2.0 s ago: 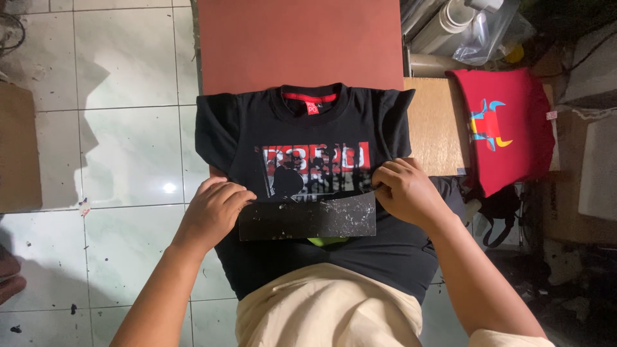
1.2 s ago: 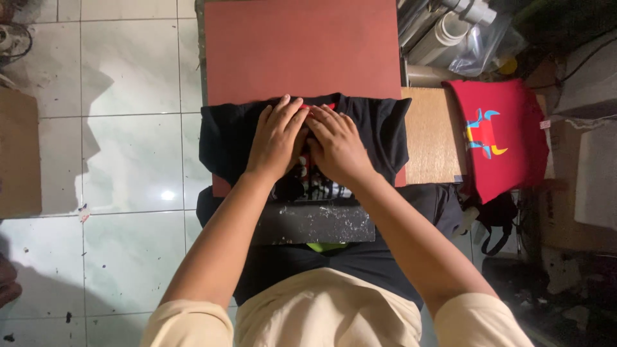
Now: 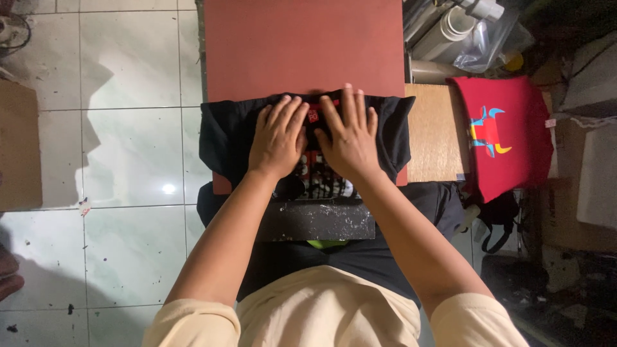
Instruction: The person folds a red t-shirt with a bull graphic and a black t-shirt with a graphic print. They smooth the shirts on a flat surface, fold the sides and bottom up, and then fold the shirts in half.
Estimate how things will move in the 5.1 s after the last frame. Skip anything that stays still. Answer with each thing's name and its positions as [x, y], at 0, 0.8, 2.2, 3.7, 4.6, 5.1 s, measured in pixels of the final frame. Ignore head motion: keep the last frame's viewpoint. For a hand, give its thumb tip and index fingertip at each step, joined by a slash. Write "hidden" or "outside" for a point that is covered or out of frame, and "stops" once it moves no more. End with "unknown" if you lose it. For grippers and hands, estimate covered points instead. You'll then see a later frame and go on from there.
left hand: [303, 128]/[307, 107] [299, 125]/[295, 95] [296, 130]/[299, 101] [294, 154]/[280, 124] [290, 140]/[276, 109] [285, 127]/[279, 97]
right hand: [315, 133]/[321, 99] [322, 131]/[339, 94] [314, 137]/[315, 111] [323, 151]/[339, 119] [328, 134]/[346, 102] [329, 130]/[329, 94]

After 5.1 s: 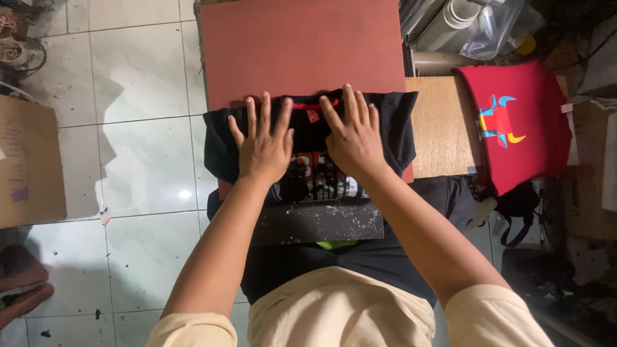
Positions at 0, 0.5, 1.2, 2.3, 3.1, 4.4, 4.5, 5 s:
left hand: [289, 130]/[282, 100] [293, 132]/[293, 101] [280, 133]/[263, 105] [291, 155]/[277, 126] [287, 133]/[280, 103] [298, 137]/[304, 103] [300, 137]/[301, 102] [307, 166]/[300, 134]
right hand: [333, 130]/[331, 94] [336, 132]/[332, 98] [328, 132]/[338, 97] [334, 159]/[339, 131] [334, 128]/[341, 98] [330, 134]/[329, 102] [330, 132]/[331, 101] [315, 168]/[320, 132]

